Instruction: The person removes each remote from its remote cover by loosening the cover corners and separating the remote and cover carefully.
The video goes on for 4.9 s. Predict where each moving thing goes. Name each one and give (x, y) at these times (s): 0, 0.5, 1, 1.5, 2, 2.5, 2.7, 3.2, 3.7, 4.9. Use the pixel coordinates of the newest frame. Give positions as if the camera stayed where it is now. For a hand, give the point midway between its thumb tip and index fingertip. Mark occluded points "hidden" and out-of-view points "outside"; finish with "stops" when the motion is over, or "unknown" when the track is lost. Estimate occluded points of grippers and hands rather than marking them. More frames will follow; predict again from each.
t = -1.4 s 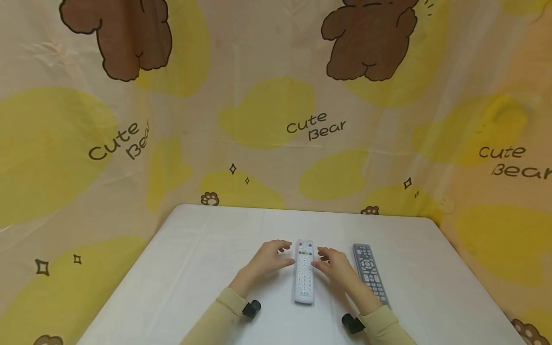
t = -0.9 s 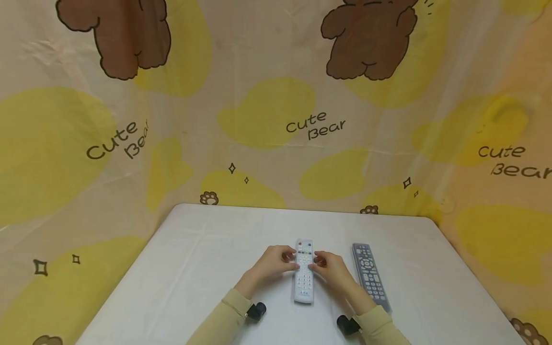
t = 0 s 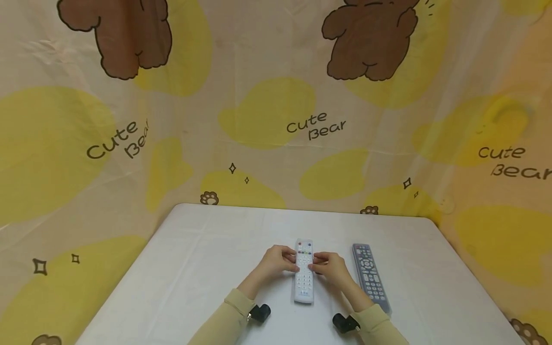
white remote control: (304, 271) (305, 263) (305, 255) (305, 249) (306, 244) (305, 242) (305, 244) (304, 247) (306, 251) (304, 262)
translucent silicone remote cover: (304, 275) (304, 267) (305, 259) (305, 252) (306, 246) (305, 243) (305, 244) (304, 249) (307, 254) (304, 266)
left hand: (295, 263) (296, 257) (296, 251) (295, 246) (295, 243) (295, 245) (295, 245) (292, 246) (294, 246) (293, 251)
right hand: (309, 262) (309, 257) (310, 251) (309, 244) (310, 242) (309, 244) (309, 245) (309, 248) stops

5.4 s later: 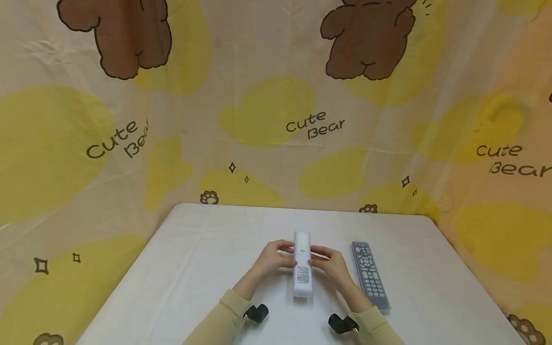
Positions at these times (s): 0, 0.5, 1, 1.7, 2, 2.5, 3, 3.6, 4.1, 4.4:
left hand: (293, 254) (293, 258) (292, 260) (291, 254) (292, 247) (293, 244) (294, 242) (297, 237) (299, 234) (300, 233)
right hand: (307, 255) (306, 259) (306, 261) (306, 261) (306, 261) (305, 261) (307, 261) (309, 255) (311, 247) (312, 243)

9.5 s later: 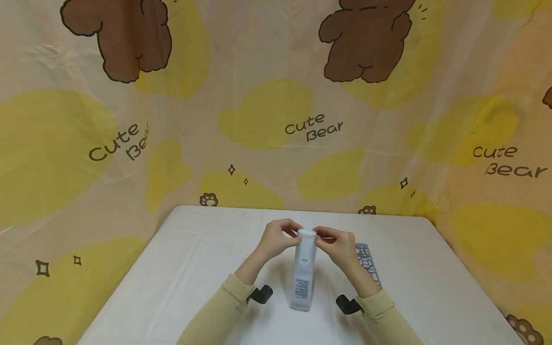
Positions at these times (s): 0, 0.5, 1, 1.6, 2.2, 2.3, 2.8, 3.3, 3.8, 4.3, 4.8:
white remote control: (304, 268) (303, 269) (304, 269) (304, 269) (306, 270) (306, 271) (307, 271) (307, 270) (308, 265) (305, 260) (305, 252)
translucent silicone remote cover: (304, 272) (303, 273) (304, 273) (303, 273) (306, 274) (306, 275) (307, 275) (307, 274) (308, 269) (305, 264) (304, 255)
left hand: (298, 235) (297, 235) (295, 234) (296, 233) (297, 233) (297, 233) (296, 232) (296, 231) (296, 229) (295, 224) (296, 220)
right hand: (312, 234) (311, 234) (310, 234) (311, 235) (312, 233) (312, 234) (313, 233) (315, 233) (314, 230) (314, 227) (315, 223)

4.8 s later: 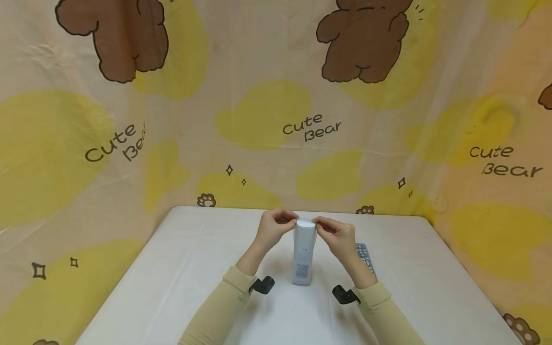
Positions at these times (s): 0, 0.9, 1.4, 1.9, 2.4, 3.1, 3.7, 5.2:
translucent silicone remote cover: (303, 256) (303, 257) (303, 258) (304, 259) (303, 260) (303, 262) (304, 264) (303, 268)
left hand: (294, 220) (293, 224) (294, 227) (295, 228) (294, 227) (293, 231) (293, 236) (292, 247)
right hand: (314, 223) (313, 226) (311, 229) (311, 230) (310, 230) (312, 231) (313, 238) (313, 249)

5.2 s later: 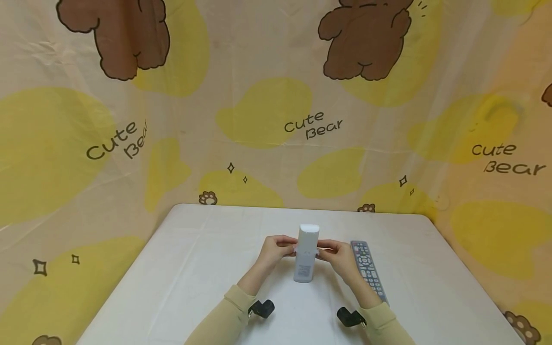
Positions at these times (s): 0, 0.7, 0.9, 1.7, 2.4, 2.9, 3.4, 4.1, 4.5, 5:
left hand: (293, 245) (293, 248) (294, 249) (292, 254) (291, 255) (292, 256) stops
right hand: (314, 248) (314, 251) (314, 251) (313, 256) (311, 256) stops

